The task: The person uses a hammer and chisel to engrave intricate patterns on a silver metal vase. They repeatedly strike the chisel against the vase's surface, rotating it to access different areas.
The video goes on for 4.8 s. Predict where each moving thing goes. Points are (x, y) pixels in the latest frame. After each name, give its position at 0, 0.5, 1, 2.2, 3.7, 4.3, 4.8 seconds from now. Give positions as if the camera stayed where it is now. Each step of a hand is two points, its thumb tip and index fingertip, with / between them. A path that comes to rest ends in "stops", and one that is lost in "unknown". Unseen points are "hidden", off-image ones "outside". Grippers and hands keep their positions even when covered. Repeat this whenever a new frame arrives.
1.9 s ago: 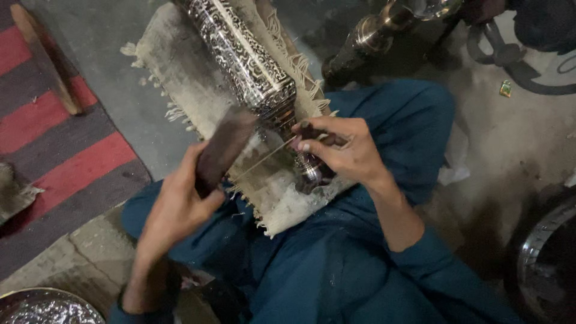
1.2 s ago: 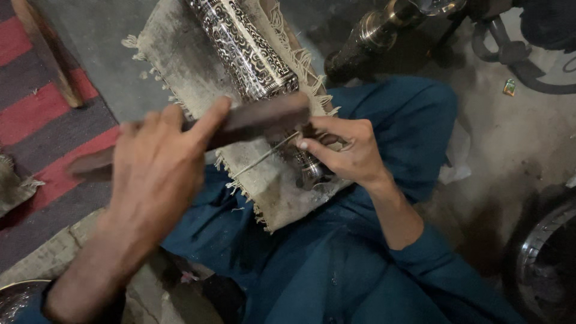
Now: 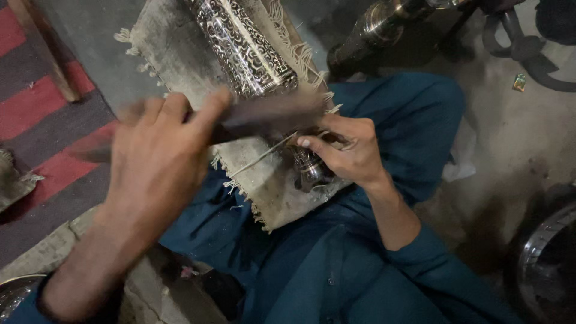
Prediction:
dark wooden mallet stick: (203, 128) (217, 110) (177, 117) (95, 105) (52, 105) (73, 166) (76, 196)
small metal chisel: hidden (311, 122) (289, 126) (236, 130) (205, 131) (255, 109) (282, 89)
engraved silver vase: (257, 61) (257, 61) (257, 61) (257, 61) (257, 61) (257, 61) (121, 56)
left hand: (209, 129)/(221, 89) (211, 131)/(222, 75) (166, 125)/(187, 79) (93, 140)/(97, 77) (34, 114)/(78, 68) (92, 193)/(66, 150) (276, 190)/(277, 171)
right hand: (302, 143)/(305, 131) (309, 137)/(307, 116) (287, 141)/(283, 122) (234, 144)/(230, 123) (205, 147)/(198, 126) (253, 110)/(249, 100) (279, 89)/(280, 76)

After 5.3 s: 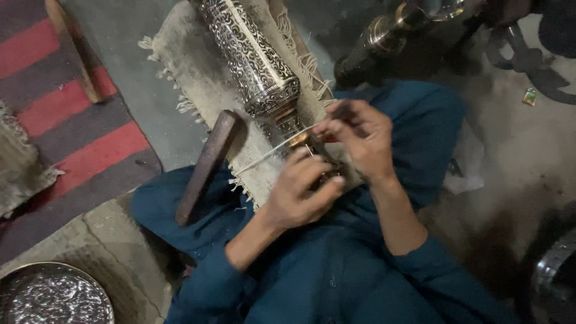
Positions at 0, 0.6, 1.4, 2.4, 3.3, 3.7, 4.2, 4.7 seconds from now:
dark wooden mallet stick: (207, 167) (237, 161) (294, 111) (237, 139) (184, 119) (182, 145) (147, 168) (122, 195)
small metal chisel: (335, 117) (336, 135) (369, 112) (334, 135) (302, 116) (288, 147) (277, 169) (259, 190)
engraved silver vase: (259, 70) (167, 116) stops
left hand: (326, 184)/(334, 181) (250, 179)/(236, 152) (275, 136)/(288, 83) (238, 133)/(251, 104) (200, 142)/(185, 93) (193, 175)/(181, 125) (160, 186)/(151, 129) (136, 180)/(161, 152)
right hand: (332, 122)/(330, 111) (332, 143)/(331, 124) (365, 121)/(365, 102) (327, 142)/(328, 127) (300, 124)/(296, 109) (284, 157)/(281, 140) (271, 179)/(271, 160) (256, 197)/(254, 181)

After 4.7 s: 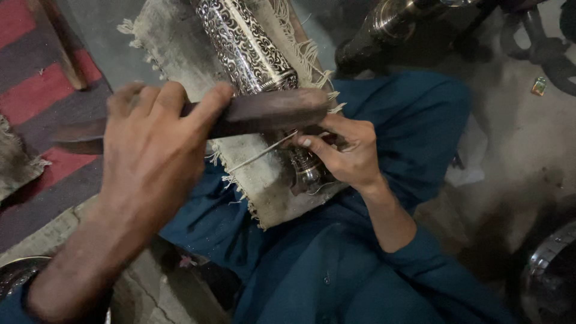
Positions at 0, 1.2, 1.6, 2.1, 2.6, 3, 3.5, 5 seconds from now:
dark wooden mallet stick: (198, 121) (176, 117) (194, 109) (183, 103) (192, 99) (195, 96) (184, 82) (224, 128)
small metal chisel: (306, 133) (291, 127) (286, 131) (287, 132) (286, 129) (284, 127) (283, 117) (352, 51)
engraved silver vase: (256, 61) (256, 61) (256, 61) (256, 61) (256, 61) (256, 61) (256, 61) outside
left hand: (197, 116)/(222, 88) (212, 138)/(185, 90) (196, 140)/(194, 69) (180, 135)/(184, 72) (175, 113)/(202, 76) (184, 97)/(204, 71) (179, 99)/(207, 56) (351, 155)/(362, 139)
right hand: (302, 141)/(302, 125) (289, 135)/(282, 120) (285, 141)/(283, 128) (286, 142)/(283, 127) (286, 141)/(283, 122) (285, 135)/(280, 117) (283, 128)/(275, 110) (338, 52)/(351, 44)

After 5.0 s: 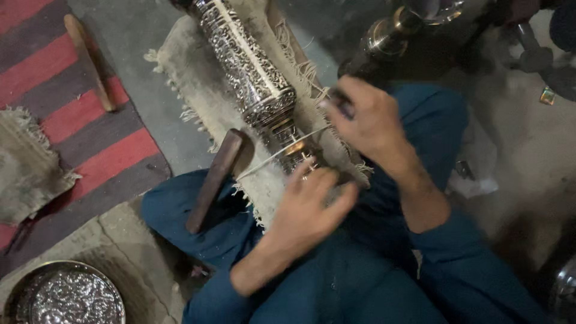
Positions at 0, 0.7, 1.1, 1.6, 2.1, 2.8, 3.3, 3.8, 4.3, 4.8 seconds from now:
dark wooden mallet stick: (214, 180) (214, 180) (227, 178) (237, 182) (233, 165) (220, 173) (230, 163) (205, 160) (218, 150) (225, 153)
small metal chisel: (338, 103) (377, 125) (323, 144) (324, 148) (321, 151) (317, 160) (315, 155) (311, 153) (316, 145) (310, 158)
engraved silver vase: (253, 79) (267, 78) (258, 110) stops
left hand: (339, 202)/(348, 187) (348, 184)/(357, 186) (238, 177)/(219, 155) (246, 197)/(233, 164) (241, 174)/(239, 126) (223, 168)/(241, 135) (233, 182)/(228, 131) (207, 160)/(224, 125) (217, 172)/(218, 128) (221, 176)/(222, 122)
right hand: (326, 105)/(338, 98) (376, 127)/(375, 116) (317, 157)/(311, 140) (321, 158)/(318, 137) (321, 159)/(321, 145) (318, 164)/(319, 152) (312, 164)/(312, 147) (308, 164)/(310, 143) (314, 156)/(309, 139) (307, 171)/(304, 153)

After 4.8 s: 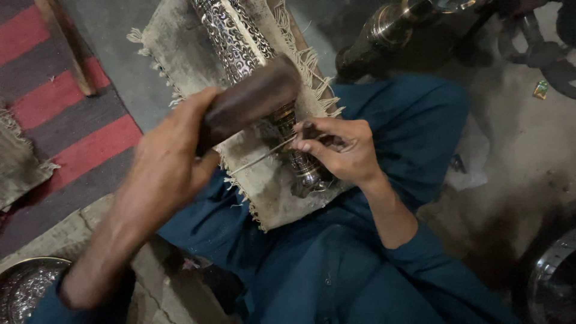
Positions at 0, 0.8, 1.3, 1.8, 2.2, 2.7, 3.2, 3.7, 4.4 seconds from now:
dark wooden mallet stick: (216, 121) (212, 133) (217, 128) (189, 127) (180, 124) (183, 128) (210, 126) (195, 115) (183, 120)
small metal chisel: (306, 132) (305, 142) (304, 143) (299, 143) (295, 141) (305, 134) (297, 144) stops
left hand: (212, 149)/(212, 90) (205, 148)/(224, 111) (211, 143)/(223, 97) (189, 123)/(220, 96) (179, 117)/(218, 93) (226, 150)/(204, 112) (209, 158)/(214, 96) (190, 146)/(196, 92) (180, 114)/(220, 90)
right hand: (302, 145)/(299, 127) (303, 152)/(303, 135) (301, 153)/(305, 140) (295, 152)/(293, 141) (294, 151)/(292, 140) (304, 143)/(297, 129) (297, 155)/(294, 138) (295, 151)/(293, 138) (294, 155)/(292, 144)

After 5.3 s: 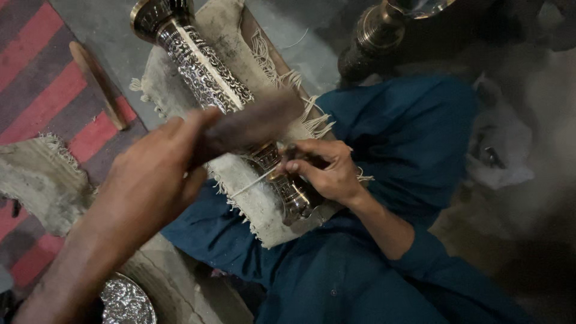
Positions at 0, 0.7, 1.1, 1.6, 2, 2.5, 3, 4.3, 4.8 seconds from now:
dark wooden mallet stick: (203, 144) (153, 149) (206, 181) (212, 186) (212, 186) (231, 169) (230, 158) (230, 150) (210, 150)
small metal chisel: (288, 156) (303, 136) (329, 116) (372, 97) (337, 122) (321, 135) (323, 132) (325, 134) (319, 134)
engraved silver vase: (227, 99) (227, 99) (227, 99) (232, 86) (226, 95) stops
left hand: (202, 164)/(213, 111) (164, 178)/(146, 127) (222, 183)/(199, 158) (351, 172)/(357, 160) (317, 187)/(314, 183) (250, 186)/(235, 164) (240, 181)/(225, 130) (232, 155)/(234, 120) (224, 158)/(227, 115)
right hand: (291, 165)/(284, 154) (305, 137)/(296, 129) (326, 118)/(325, 104) (370, 95)/(371, 88) (330, 130)/(328, 116) (320, 146)/(313, 128) (325, 143)/(320, 122) (322, 141)/(321, 123) (315, 143)/(316, 129)

